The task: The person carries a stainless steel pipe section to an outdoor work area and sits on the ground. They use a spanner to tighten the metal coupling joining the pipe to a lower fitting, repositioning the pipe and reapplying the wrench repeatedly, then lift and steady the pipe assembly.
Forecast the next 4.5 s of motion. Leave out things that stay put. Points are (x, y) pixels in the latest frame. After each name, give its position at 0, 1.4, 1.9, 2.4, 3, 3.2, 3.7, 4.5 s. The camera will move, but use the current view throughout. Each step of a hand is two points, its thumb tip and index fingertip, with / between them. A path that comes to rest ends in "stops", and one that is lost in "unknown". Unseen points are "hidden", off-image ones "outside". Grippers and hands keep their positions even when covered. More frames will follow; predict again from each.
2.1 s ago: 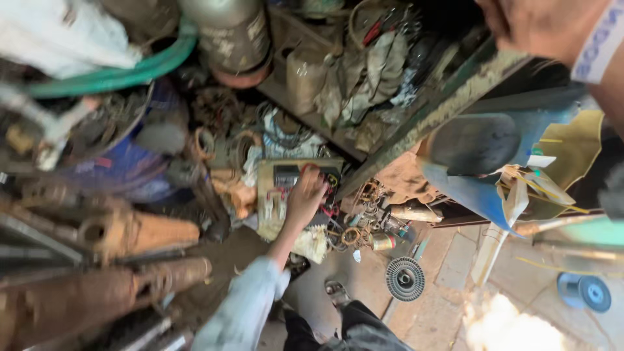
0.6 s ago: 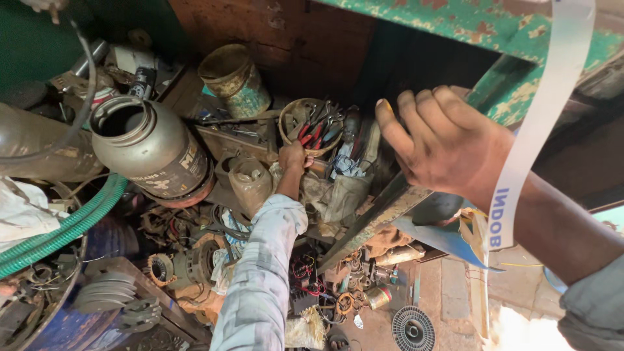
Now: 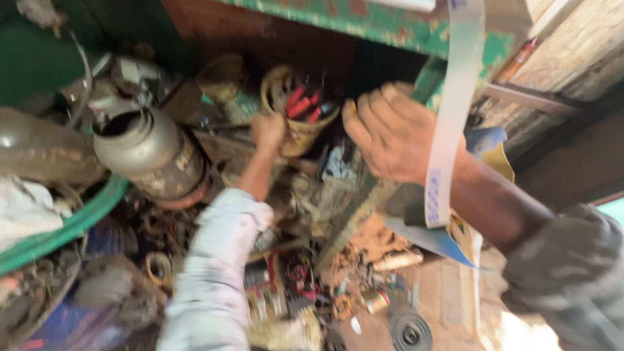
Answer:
yellowish tool bucket: (299, 109) hidden outside outside outside outside outside outside
left hand: (276, 116)/(279, 125) outside outside outside outside outside outside outside
right hand: (366, 135)/(353, 101) (237, 124)/(246, 118) outside outside outside outside outside outside

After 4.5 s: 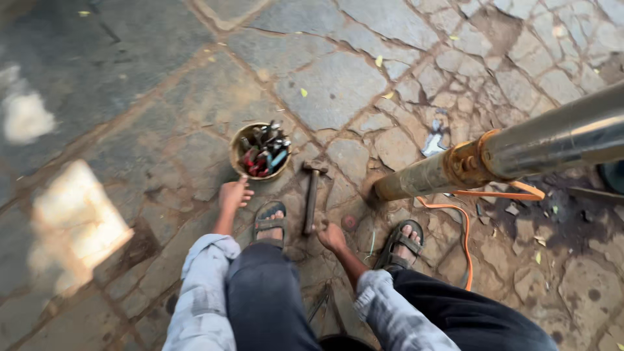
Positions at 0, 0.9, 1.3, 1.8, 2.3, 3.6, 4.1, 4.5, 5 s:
yellowish tool bucket: (260, 152) (260, 154) (257, 160) (258, 174) (262, 171) (267, 157) stops
silver combination spanner: hidden hidden hidden hidden hidden (357, 189) (422, 138) (422, 129) (419, 132)
left hand: (252, 165)/(255, 176) (261, 162)/(251, 139) (256, 181)/(257, 178) (266, 202)/(269, 200) (270, 190)/(267, 178) (320, 202)/(325, 179) (433, 100)/(432, 129) (426, 102)/(427, 127) (419, 105)/(422, 128)
right hand: (300, 221)/(316, 212) (324, 309)/(332, 312) (320, 294)/(324, 302) (310, 175)/(310, 173) (283, 172)/(281, 155) (364, 183)/(358, 174) (603, 156)/outside (509, 139)/(576, 104) (503, 135)/(557, 110)

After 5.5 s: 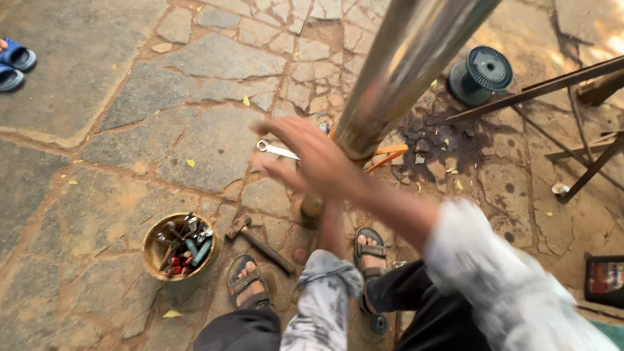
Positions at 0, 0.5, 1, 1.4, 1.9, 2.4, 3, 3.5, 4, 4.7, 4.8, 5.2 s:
silver combination spanner: (291, 155) (299, 161) (332, 193) (333, 225) (286, 171) (291, 181) (305, 197) (298, 177) (302, 216) (291, 186) (300, 202) (292, 192)
steel pipe assembly with rusty coupling: (361, 137) (361, 137) (361, 137) (361, 137) (370, 150) (362, 151) (353, 153) stops
left hand: (301, 139)/(317, 134) (312, 144)/(323, 144) (321, 154)/(326, 157) (327, 161)/(326, 166) (281, 156)/(293, 153) (305, 159)/(306, 166) (312, 163)/(308, 169) (285, 150)/(299, 157) (290, 186)/(311, 188) (281, 160)/(304, 171) (294, 169)/(314, 178) (289, 162)/(309, 176)
right hand: (264, 143)/(266, 131) (218, 101)/(239, 136) (240, 239)/(277, 243) (391, 139)/(396, 125) (346, 140)/(351, 99) (343, 144)/(346, 106) (345, 318)/(307, 291) (387, 179)/(377, 187) (356, 143)/(362, 87) stops

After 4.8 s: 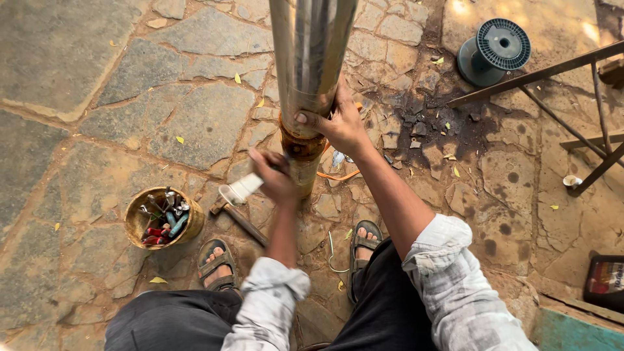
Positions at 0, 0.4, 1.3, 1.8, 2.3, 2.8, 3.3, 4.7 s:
silver combination spanner: (255, 180) (249, 170) (276, 195) (270, 176) (271, 179) (271, 179) (274, 181) (277, 186)
left hand: (249, 147)/(272, 156) (246, 140)/(268, 155) (290, 149)/(295, 151) (299, 147)/(292, 147) stops

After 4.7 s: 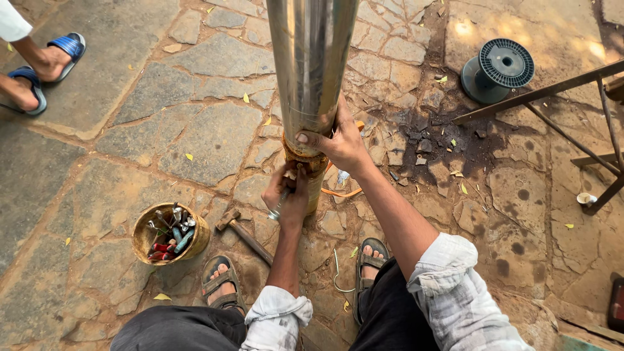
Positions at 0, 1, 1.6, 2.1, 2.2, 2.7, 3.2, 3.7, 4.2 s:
silver combination spanner: (281, 203) (285, 198) (281, 193) (280, 196) (282, 194) (264, 208) (275, 235) (334, 173) (358, 177)
left hand: (303, 165)/(294, 160) (301, 166)/(295, 162) (300, 166)/(291, 159) (300, 166)/(292, 165) (301, 167)/(291, 164) (285, 190)/(279, 200) (282, 215)/(280, 229) (336, 196)/(335, 203) (279, 168)/(277, 166)
right hand: (298, 141)/(317, 81) (299, 142)/(317, 83) (298, 142)/(318, 81) (297, 141)/(319, 81) (298, 141)/(319, 82) (299, 139)/(318, 90) (312, 137)/(332, 90) (345, 171)/(333, 178) (382, 176)/(366, 175)

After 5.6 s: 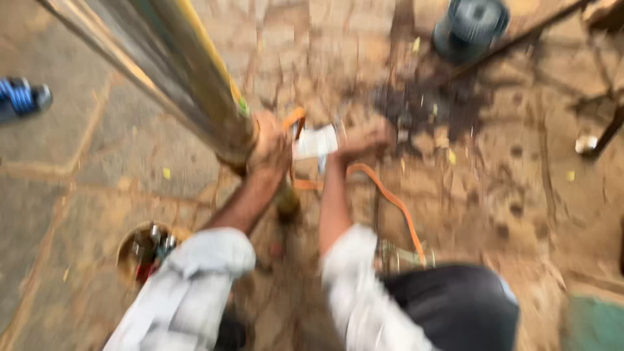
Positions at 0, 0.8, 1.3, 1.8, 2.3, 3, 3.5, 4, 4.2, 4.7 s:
silver combination spanner: (322, 141) (315, 169) (328, 146) (319, 176) (313, 182) (322, 143) (313, 147) (321, 150) (313, 186) (309, 188)
left hand: (284, 142)/(267, 128) (241, 142)/(173, 114) (270, 144)/(223, 111) stops
right hand: (381, 114)/(364, 119) (329, 159)/(316, 157) (328, 136)/(314, 138) (318, 160)/(312, 154) (312, 159)/(301, 157) (323, 134)/(309, 139) (315, 137)/(304, 141) (318, 139)/(305, 145) (302, 163)/(293, 167) (299, 157)/(295, 161)

